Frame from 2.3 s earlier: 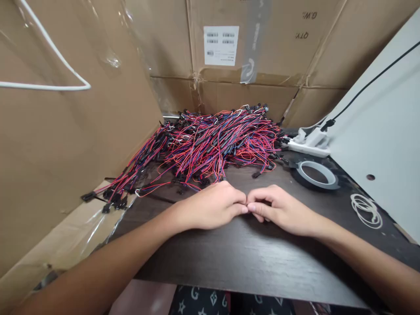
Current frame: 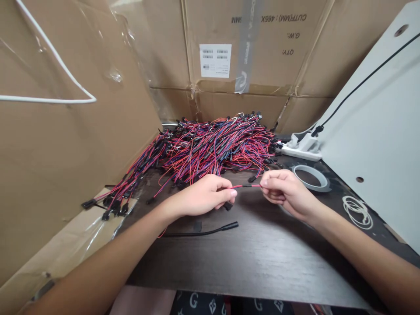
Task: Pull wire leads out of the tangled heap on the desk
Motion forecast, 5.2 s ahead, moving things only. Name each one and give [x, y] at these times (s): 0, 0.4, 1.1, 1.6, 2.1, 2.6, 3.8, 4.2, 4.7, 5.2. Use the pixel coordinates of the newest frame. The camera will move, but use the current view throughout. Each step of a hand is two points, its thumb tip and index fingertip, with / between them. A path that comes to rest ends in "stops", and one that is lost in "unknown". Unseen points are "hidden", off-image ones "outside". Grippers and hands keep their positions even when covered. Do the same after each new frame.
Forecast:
red and blue wire lead with black connectors: [213, 192] [213, 200] [209, 201] [208, 203] stops
left hand: [237, 194]/[233, 206] [234, 197]/[230, 206] [232, 198]/[229, 203] [241, 204]/[243, 209] [240, 207]/[240, 213] [238, 201]/[238, 207] [236, 203]/[236, 209] [236, 205]/[237, 211] stops
right hand: [258, 184]/[267, 192] [248, 197]/[257, 206] [245, 199]/[252, 208] [243, 203]/[251, 212] [243, 208]/[253, 214] [244, 201]/[250, 209] [261, 178]/[259, 166] [269, 181]/[269, 183] [268, 177]/[272, 171] [274, 176]/[277, 167]

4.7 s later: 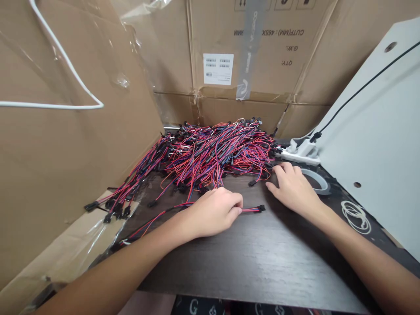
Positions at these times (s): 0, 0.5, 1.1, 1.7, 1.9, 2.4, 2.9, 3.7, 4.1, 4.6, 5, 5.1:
small piece of black tape: hidden hidden hidden hidden hidden hidden hidden hidden [294, 159] [260, 181] [256, 185] [255, 185]
left hand: [239, 209]/[240, 215] [238, 210]/[239, 216] [238, 214]/[238, 219] [237, 217]/[235, 221] [238, 217]/[240, 221] [239, 214]/[241, 218] [238, 214]/[241, 219] [238, 215]/[241, 220] [239, 214]/[242, 219] stops
right hand: [269, 182]/[273, 175] [275, 180]/[278, 172] [281, 178]/[283, 174] [282, 176]/[283, 179] [281, 175]/[281, 178] [281, 177]/[286, 179] [286, 173]/[285, 172] [292, 168]/[289, 168] [292, 160]/[290, 163] [258, 180]/[261, 196] [255, 182]/[256, 193] [255, 183]/[257, 195]

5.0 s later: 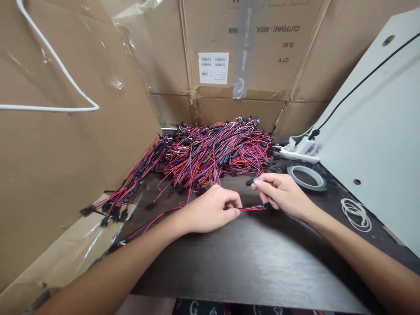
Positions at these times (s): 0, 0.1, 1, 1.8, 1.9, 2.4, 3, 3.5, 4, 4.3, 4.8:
red and blue wire lead with black connectors: [211, 207] [212, 208] [210, 213] [213, 208] [214, 208] [213, 209] [220, 208] [221, 200] [211, 192] stops
small piece of black tape: [253, 185] [252, 185] [246, 187] [252, 180] [252, 182] [244, 189] [253, 182] [274, 165] [269, 168] [273, 167] [301, 271]
left hand: [238, 212]/[239, 218] [239, 213]/[241, 219] [246, 212]/[248, 219] [243, 205]/[243, 214] [243, 206]/[243, 215] [242, 207]/[242, 215] [243, 205]/[246, 210] [236, 202]/[236, 209] [229, 191]/[228, 198] [230, 194]/[228, 200] [231, 195]/[231, 200]
right hand: [253, 182]/[254, 193] [252, 183]/[255, 195] [248, 187]/[245, 193] [255, 180]/[252, 187] [254, 181]/[252, 188] [247, 189]/[244, 195] [255, 181]/[252, 188] [277, 164]/[274, 171] [273, 167]/[269, 170] [275, 164]/[272, 167] [315, 277]/[306, 283]

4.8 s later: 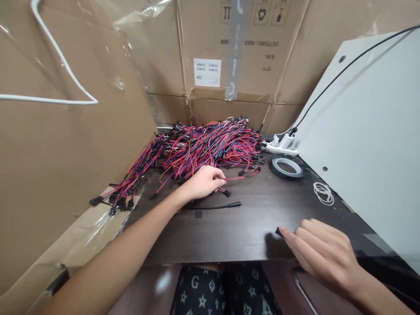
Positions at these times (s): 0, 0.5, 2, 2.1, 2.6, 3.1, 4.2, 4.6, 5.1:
red and blue wire lead with black connectors: [210, 182] [213, 183] [214, 185] [213, 185] [211, 183] [209, 187] [208, 174] [200, 173] [155, 172]
small piece of black tape: [279, 231] [292, 257] hidden hidden hidden hidden hidden hidden hidden
left hand: [225, 183]/[225, 187] [228, 183]/[226, 188] [228, 186]/[228, 191] [228, 186]/[228, 191] [216, 186]/[221, 194] [218, 186]/[222, 188] [228, 169]/[232, 167] [204, 145]/[197, 165] [167, 141]/[164, 145]
right hand: [288, 233]/[282, 238] [304, 271]/[291, 261] [281, 275]/[261, 270] [253, 223]/[246, 224] [224, 189]/[227, 192] [226, 208]/[224, 202] [222, 177]/[228, 177] [238, 192]/[209, 176] [228, 177]/[229, 183]

